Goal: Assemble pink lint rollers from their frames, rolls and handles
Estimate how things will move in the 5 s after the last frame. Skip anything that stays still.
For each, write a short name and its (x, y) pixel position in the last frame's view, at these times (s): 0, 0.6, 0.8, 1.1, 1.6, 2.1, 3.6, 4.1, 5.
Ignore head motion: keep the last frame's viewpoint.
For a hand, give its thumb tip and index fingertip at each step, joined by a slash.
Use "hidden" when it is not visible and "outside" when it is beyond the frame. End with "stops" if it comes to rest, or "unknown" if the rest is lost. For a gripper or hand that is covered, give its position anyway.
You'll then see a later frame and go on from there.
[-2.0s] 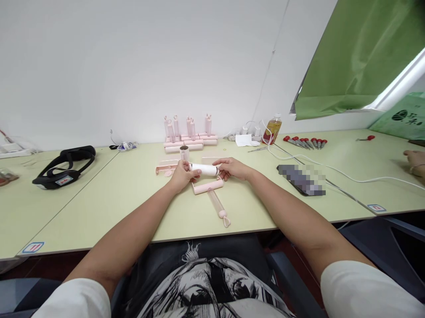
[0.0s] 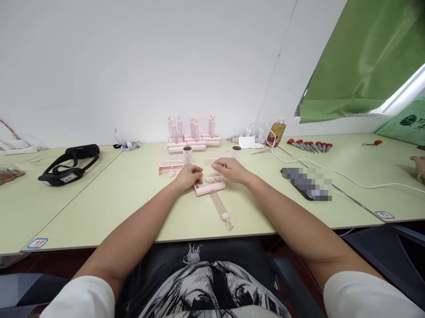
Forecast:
pink roller frame: (211, 188) (211, 188) (216, 189) (206, 176) (201, 178) (200, 185) (217, 164) (219, 166) (214, 167)
translucent pink handle: (219, 206) (219, 206) (220, 209) (221, 184) (212, 178) (210, 183) (209, 183) (209, 182) (202, 180)
left hand: (206, 175)/(202, 172) (210, 179)/(206, 183) (216, 190)/(207, 192) (208, 175)/(201, 180) (209, 174)/(207, 176) (209, 184)/(208, 182) (216, 162)/(218, 152) (214, 160)/(217, 156) (196, 182)/(194, 181)
right hand: (214, 165)/(217, 169) (206, 164)/(212, 176) (216, 155)/(215, 166) (218, 161)/(220, 168) (218, 186)/(217, 183) (216, 190)/(220, 187) (213, 189)/(215, 187) (213, 188)/(215, 187) (206, 186)/(211, 187)

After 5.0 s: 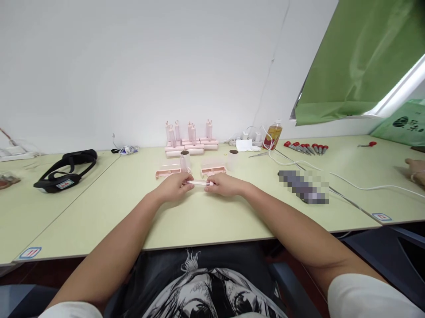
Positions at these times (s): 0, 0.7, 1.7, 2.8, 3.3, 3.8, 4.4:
translucent pink handle: (201, 184) (205, 185) (207, 178) (209, 174) (210, 166) (231, 161) (228, 161)
left hand: (194, 186)/(193, 185) (203, 189)/(201, 190) (203, 187)/(203, 184) (202, 181)/(201, 177) (205, 180)/(202, 171) (199, 180)/(200, 175) (198, 181)/(199, 177)
right hand: (205, 191)/(210, 191) (200, 186)/(212, 193) (211, 168)/(221, 178) (214, 162)/(215, 174) (218, 159)/(216, 158) (227, 159)/(226, 155) (225, 160)/(224, 156)

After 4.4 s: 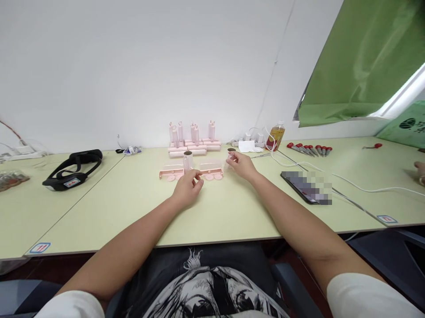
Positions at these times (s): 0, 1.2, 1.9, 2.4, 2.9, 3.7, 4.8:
left hand: (200, 181)/(201, 177) (208, 175)/(208, 174) (207, 176)/(206, 176) (207, 179)/(206, 182) (179, 144)/(180, 144) (175, 139)/(176, 125) (181, 160)/(174, 163)

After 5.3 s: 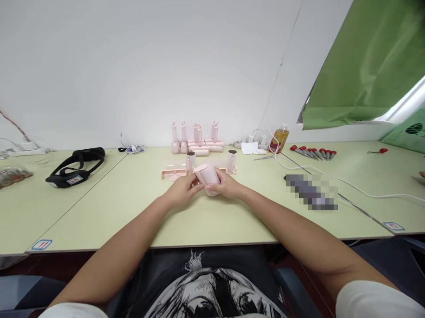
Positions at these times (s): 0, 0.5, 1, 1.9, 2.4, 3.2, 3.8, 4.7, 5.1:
white lint roll: (211, 178) (181, 152) (176, 151) (209, 177) (213, 171) (210, 190) (218, 186) (216, 191) (226, 181)
pink roller frame: (203, 181) (179, 161) (175, 159) (202, 182) (207, 177) (206, 199) (213, 194) (212, 198) (222, 188)
translucent pink handle: (195, 183) (176, 174) (174, 174) (193, 184) (190, 172) (189, 175) (197, 189) (194, 190) (191, 170)
clear roller cover: (212, 177) (220, 170) (199, 185) (193, 185) (188, 185) stops
left hand: (205, 186)/(202, 186) (183, 162)/(179, 168) (179, 159)/(176, 166) (203, 183)/(201, 186) (184, 173)/(182, 176) (184, 162)/(181, 169) (208, 197)/(209, 198) (205, 196)/(206, 198) (188, 171)/(187, 163)
right hand: (206, 189)/(204, 174) (221, 180)/(218, 169) (206, 189)/(201, 177) (207, 186)/(204, 173) (212, 182)/(210, 172) (214, 202)/(210, 197) (220, 194)/(212, 196) (219, 195)/(210, 194) (224, 185)/(220, 185)

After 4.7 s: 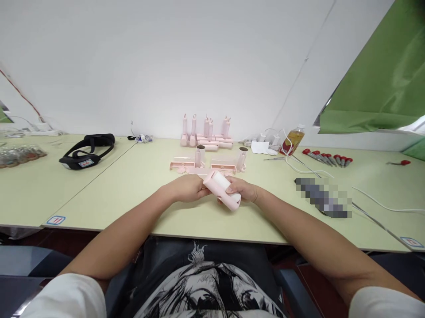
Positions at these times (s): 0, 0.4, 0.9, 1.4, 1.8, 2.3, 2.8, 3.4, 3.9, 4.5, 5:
white lint roll: (224, 186) (234, 178) (239, 167) (246, 175) (246, 172) (242, 179) (231, 170) (246, 157) (234, 180) (222, 186) (220, 184)
pink roller frame: (220, 193) (230, 184) (235, 171) (243, 182) (242, 178) (238, 185) (229, 179) (241, 163) (234, 188) (223, 195) (220, 195)
translucent pink handle: (202, 184) (201, 163) (212, 173) (224, 172) (227, 181) (232, 197) (232, 197) (237, 184) (214, 174) hidden hidden
left hand: (213, 191)/(213, 193) (198, 164)/(198, 156) (215, 166)/(209, 162) (226, 170)/(222, 165) (222, 172)/(222, 162) (211, 171)/(217, 167) (228, 188)/(224, 174) (236, 184)/(233, 183) (212, 174)/(215, 172) (214, 189)/(208, 181) (212, 186)/(203, 180)
right hand: (228, 191)/(218, 189) (232, 182)/(228, 182) (236, 168)/(229, 172) (246, 184)/(238, 178) (246, 181)/(236, 175) (241, 188)/(233, 182) (228, 179)/(221, 171) (242, 163)/(240, 159) (236, 189)/(227, 182) (224, 196)/(219, 189) (220, 193)/(216, 188)

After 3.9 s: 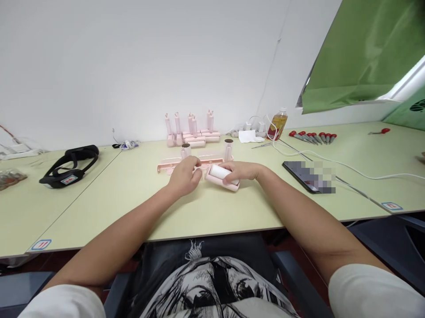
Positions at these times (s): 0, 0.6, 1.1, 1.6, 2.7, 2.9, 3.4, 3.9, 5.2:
white lint roll: (222, 174) (210, 183) (209, 181) (212, 165) (208, 181) (208, 185) (209, 182) (209, 183) (218, 154)
pink roller frame: (222, 183) (212, 192) (208, 192) (204, 189) (186, 182) stops
left hand: (199, 172)/(203, 170) (203, 186)/(195, 180) (200, 184)/(191, 180) (195, 186)/(190, 178) (187, 180)/(183, 181) (188, 174)/(186, 177) (195, 185)/(201, 176) (196, 187)/(201, 179) (189, 161)/(187, 164)
right hand: (225, 183)/(216, 177) (213, 192)/(208, 186) (209, 190)/(206, 185) (207, 171)/(206, 165) (209, 192)/(202, 183) (209, 194)/(202, 187) (210, 192)/(203, 183) (211, 193)/(205, 185) (215, 150)/(216, 158)

